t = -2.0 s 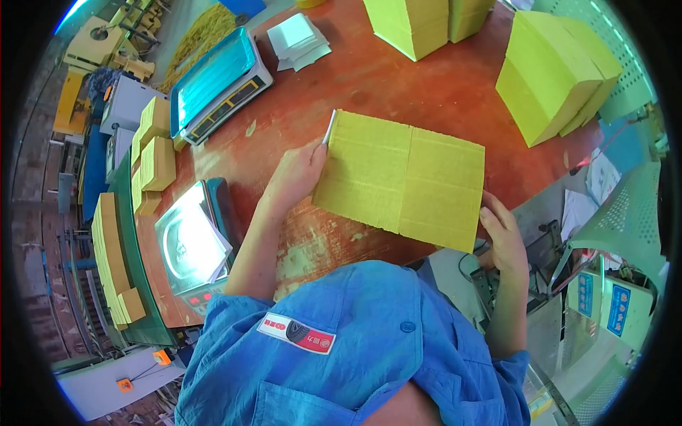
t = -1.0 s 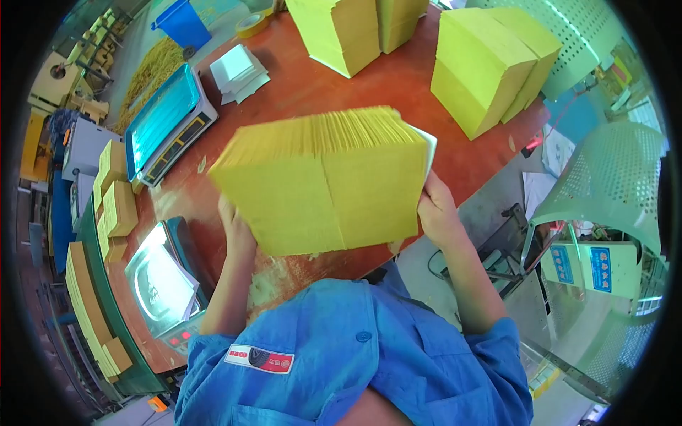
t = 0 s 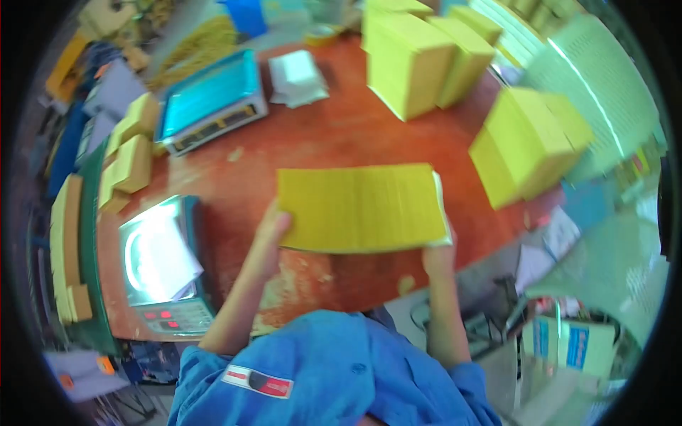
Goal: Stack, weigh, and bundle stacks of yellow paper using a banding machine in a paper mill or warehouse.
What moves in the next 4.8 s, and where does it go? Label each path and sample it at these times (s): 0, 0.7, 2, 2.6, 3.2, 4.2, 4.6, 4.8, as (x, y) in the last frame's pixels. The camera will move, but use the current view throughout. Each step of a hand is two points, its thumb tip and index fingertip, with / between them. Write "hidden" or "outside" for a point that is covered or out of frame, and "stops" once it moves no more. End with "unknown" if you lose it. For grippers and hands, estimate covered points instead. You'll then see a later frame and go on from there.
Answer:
stack of yellow paper: (360, 208) (369, 207) (474, 417) (485, 420) stops
left hand: (286, 215)/(300, 198) (308, 215)/(303, 196) (478, 392)/(470, 387) (494, 397)/(495, 387) (503, 393)/(492, 391) (504, 392)/(492, 389) (499, 386)/(490, 387) (496, 390)/(493, 390)
right hand: (433, 226)/(429, 213) (437, 219)/(433, 201) outside outside outside outside outside outside

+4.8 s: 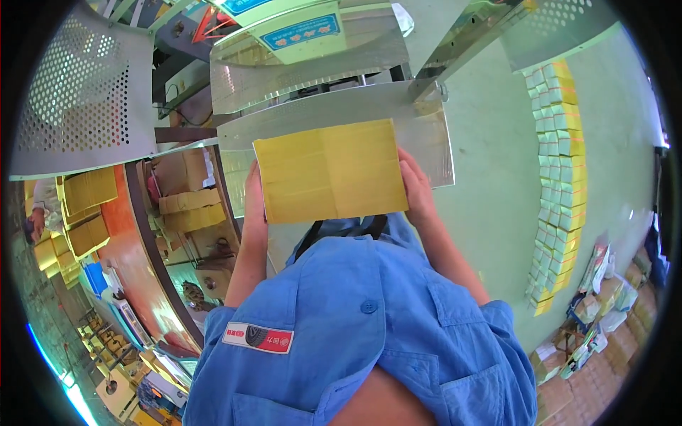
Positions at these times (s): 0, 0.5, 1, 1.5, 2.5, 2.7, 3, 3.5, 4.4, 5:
stack of yellow paper: (330, 171) (336, 134) (341, 83) (344, 85) (346, 82) (347, 86) (330, 119) (324, 155) (325, 157) (335, 154)
left hand: (264, 161)/(277, 157) (270, 140)/(288, 129) (278, 81)/(299, 74) (285, 86)/(302, 80) (292, 81)/(308, 77) (290, 91)/(302, 86) (276, 147)/(290, 134) (276, 194)/(278, 189) (282, 189)/(277, 187) (260, 189)/(273, 181)
right hand: (402, 163)/(390, 150) (401, 121)/(388, 109) (408, 70)/(395, 64) (407, 67)/(393, 64) (405, 71)/(391, 64) (408, 78)/(396, 71) (393, 87)/(373, 84) (379, 112)/(369, 103) (377, 118)/(374, 114) (395, 106)/(388, 105)

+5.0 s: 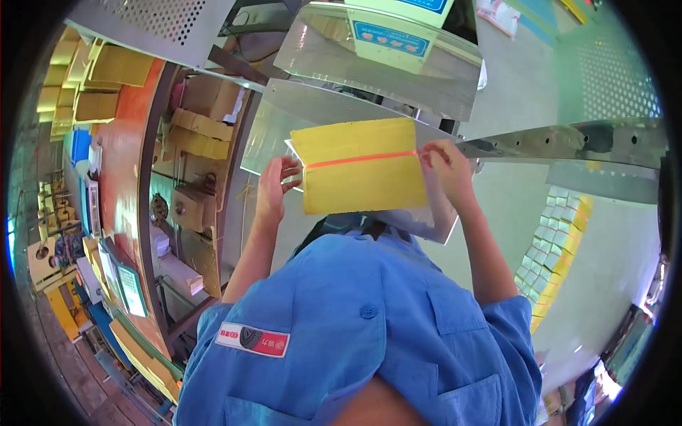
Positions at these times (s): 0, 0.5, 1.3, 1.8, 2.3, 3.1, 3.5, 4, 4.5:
stack of yellow paper: (359, 165) (351, 147) (353, 167) (326, 158) (453, 286) (472, 399) (458, 419) (463, 408) (456, 393)
left hand: (276, 158)/(291, 157) (259, 152)/(286, 132) (281, 165)/(295, 148) (373, 155)/(390, 157) (514, 285)/(513, 286) (478, 414)/(473, 413) (483, 419)/(481, 416) (483, 398)/(478, 397) (458, 385)/(456, 385)
right hand: (432, 152)/(427, 148) (428, 164)/(425, 140) (432, 160)/(419, 141) (399, 150)/(389, 137) (482, 315)/(486, 297) (446, 414)/(451, 406) outside/(442, 421) (456, 419)/(454, 412) (469, 394)/(463, 392)

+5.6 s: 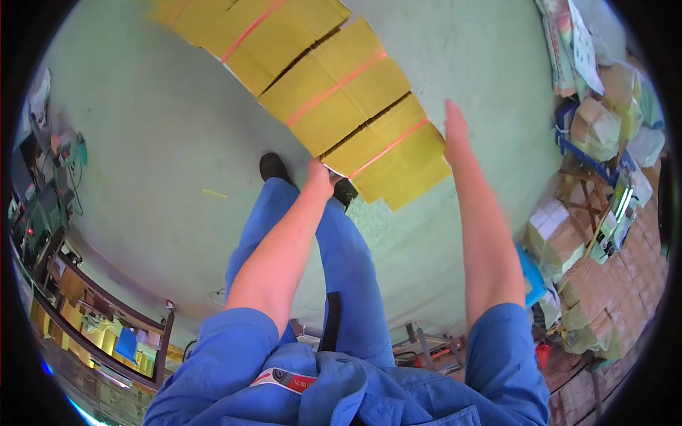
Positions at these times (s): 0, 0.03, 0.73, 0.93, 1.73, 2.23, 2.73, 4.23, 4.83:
left hand: (321, 145)/(329, 147) (314, 144)/(323, 146) (309, 357)/(308, 357) (286, 340)/(289, 339) (168, 360)/(170, 355) (121, 383)/(122, 380) (103, 366)/(107, 370) (112, 374)/(112, 372) (110, 374)/(110, 372)
right hand: (442, 105)/(437, 107) (447, 103)/(443, 104) (278, 266)/(274, 257) (207, 259)/(204, 250) (100, 246)/(101, 240) (93, 293)/(95, 290) (94, 358)/(97, 359) (105, 371)/(108, 371) (106, 370)/(108, 371)

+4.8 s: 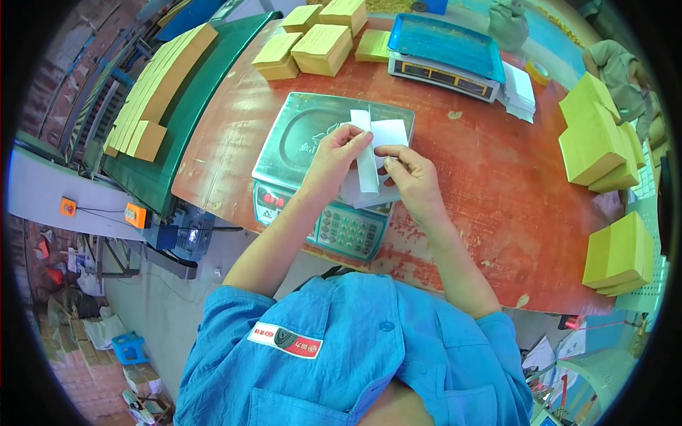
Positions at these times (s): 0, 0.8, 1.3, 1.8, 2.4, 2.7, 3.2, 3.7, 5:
stack of yellow paper: (612, 255) (612, 255) (612, 255) (612, 255) (612, 255) (612, 255) (612, 255) (611, 254) (514, 259)
white paper sheet: hidden (354, 141) (317, 136) (566, 244) (628, 222) (628, 228) (629, 223) (623, 239) hidden
white paper sheet: hidden (377, 153) (393, 150) (551, 262) (564, 271) (564, 273) (577, 288) (582, 279) (550, 303)
left hand: (370, 136)/(371, 141) (361, 143)/(362, 149) (294, 143)/(290, 116) (567, 214)/(572, 218) (630, 209)/(629, 200) (631, 216)/(631, 205) (644, 194)/(641, 183) (636, 235)/(632, 226) (503, 232)/(516, 215)
right hand: (388, 161)/(377, 152) (390, 157)/(390, 136) (424, 150)/(423, 145) (563, 268)/(563, 267) (571, 275)/(571, 275) (571, 275)/(571, 276) (581, 298)/(583, 295) (587, 291)/(589, 288) (558, 300)/(555, 288)

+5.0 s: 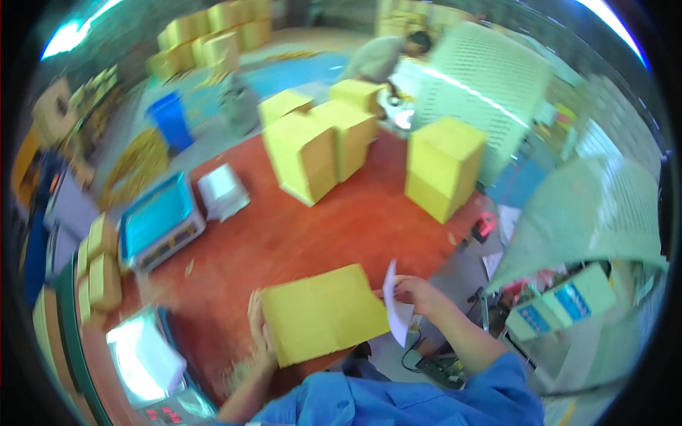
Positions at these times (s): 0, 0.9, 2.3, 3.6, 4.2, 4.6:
stack of yellow paper: (323, 314) (321, 308) (325, 312) (309, 297) stops
white paper sheet: hidden (252, 296) hidden (239, 312) (247, 321) (247, 325)
white paper sheet: (393, 302) (377, 273) hidden (364, 257) (388, 286) (382, 283)
left hand: (269, 324)/(268, 301) (253, 311)/(259, 298) (252, 316)/(262, 310) (247, 330)/(259, 318) (259, 340)/(261, 324) (242, 318)/(254, 313)
right hand: (397, 293)/(384, 289) (376, 292)/(374, 280) (385, 289)/(374, 289) (375, 288)/(369, 281) (377, 283)/(368, 269) (380, 281)/(368, 269)

